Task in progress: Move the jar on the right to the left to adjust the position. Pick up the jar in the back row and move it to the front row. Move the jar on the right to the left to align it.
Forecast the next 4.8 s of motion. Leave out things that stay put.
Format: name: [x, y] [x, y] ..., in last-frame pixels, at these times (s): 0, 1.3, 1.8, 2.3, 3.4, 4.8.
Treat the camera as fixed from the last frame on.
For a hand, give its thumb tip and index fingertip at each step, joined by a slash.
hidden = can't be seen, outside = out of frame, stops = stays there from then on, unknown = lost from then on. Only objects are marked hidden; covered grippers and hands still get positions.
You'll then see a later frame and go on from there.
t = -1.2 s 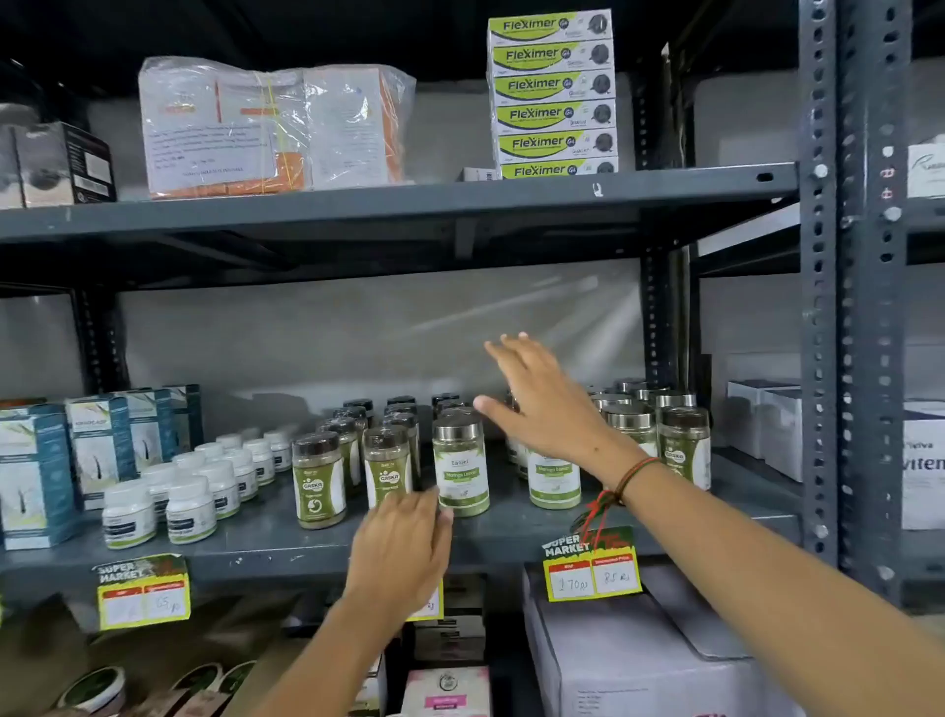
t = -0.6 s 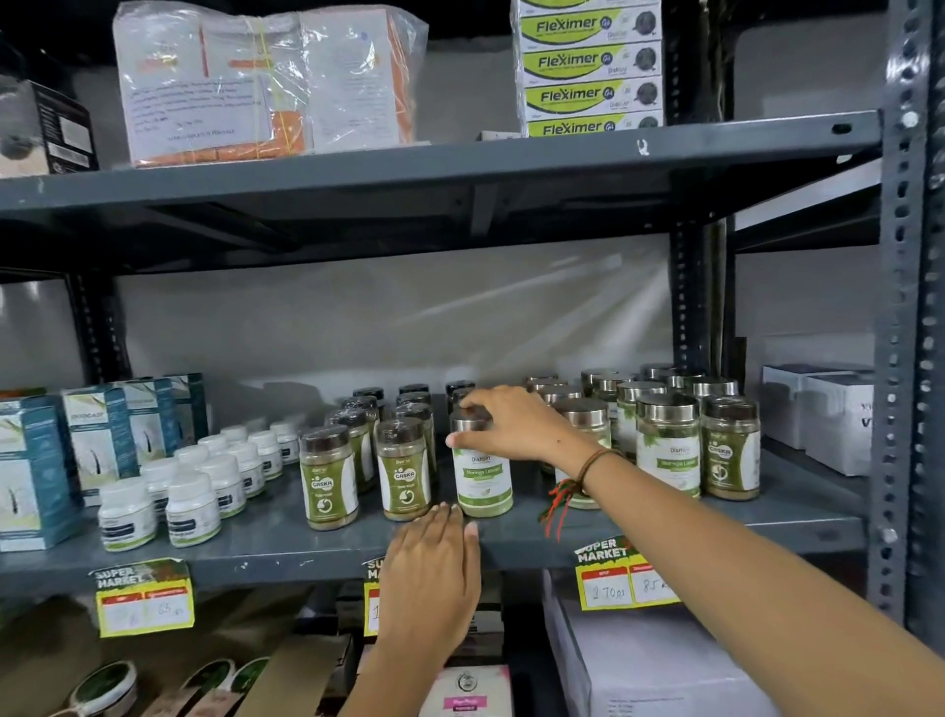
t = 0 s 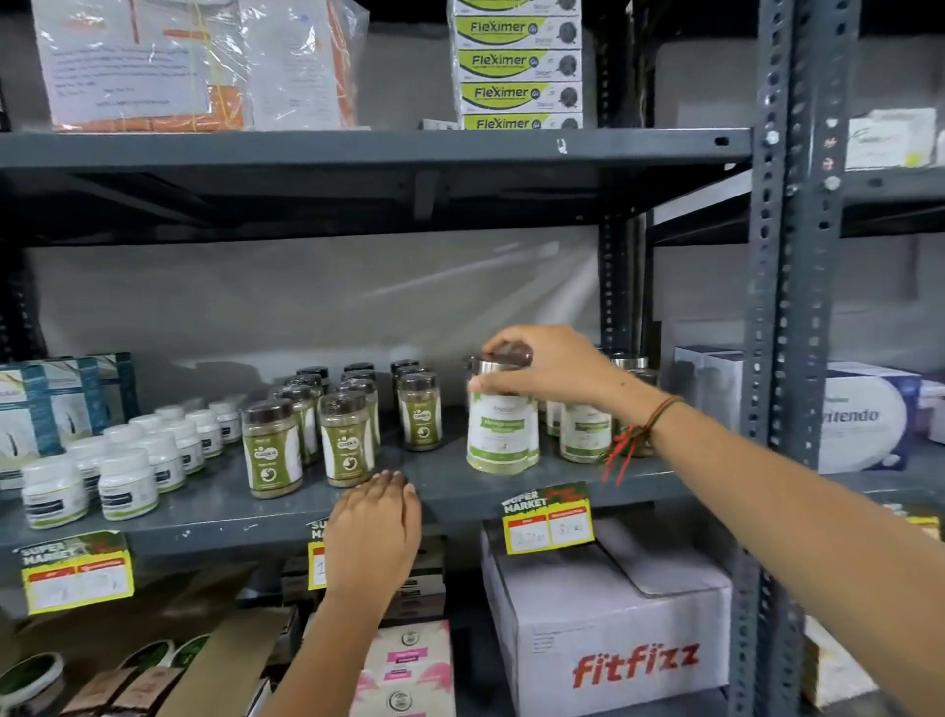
silver-lidded jar with white and green label: [502, 415] [691, 418] [688, 412] [688, 412] [688, 412] [690, 420]
dark-lidded jar with olive green label: [636, 410] [636, 410] [637, 411] [632, 376] [423, 426] [425, 430]
right hand: [467, 384]/[481, 357] [654, 387]/[687, 363] [617, 402]/[621, 365] [618, 368]/[618, 324] [418, 422]/[407, 379] [646, 382]/[679, 368]

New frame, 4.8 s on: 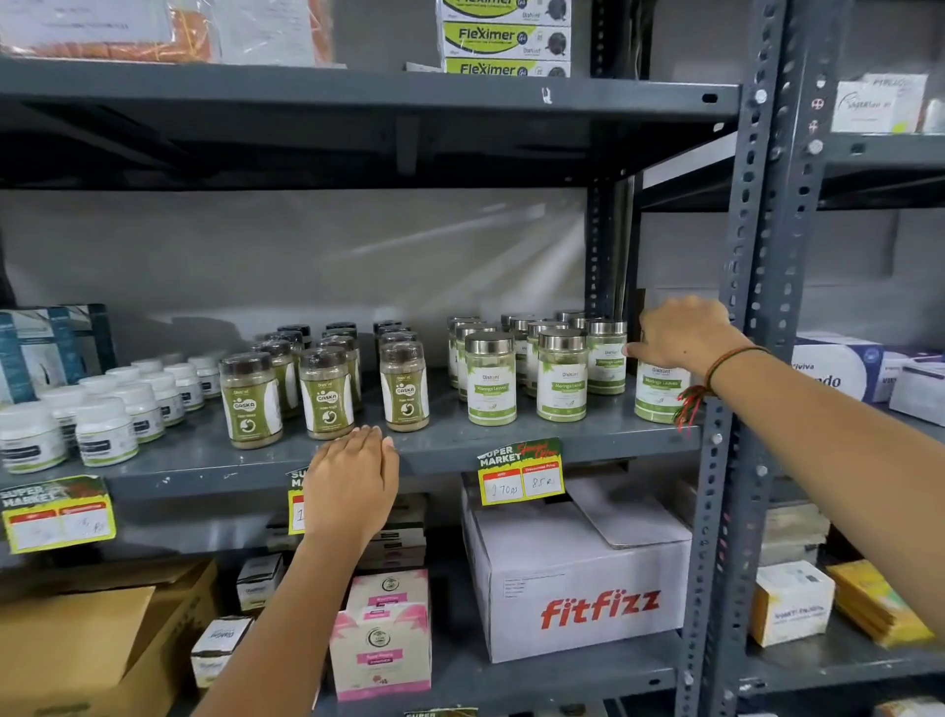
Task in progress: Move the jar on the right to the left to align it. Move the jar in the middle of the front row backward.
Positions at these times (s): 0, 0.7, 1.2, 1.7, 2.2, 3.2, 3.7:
silver-lidded jar with white and green label: [661, 381] [639, 373] [633, 373] stops
right hand: [623, 344]/[656, 332] [614, 355]/[624, 327] [603, 345]/[613, 311] [542, 361]/[550, 324] [539, 361]/[557, 330] [380, 374]/[391, 340] [378, 374]/[396, 336]

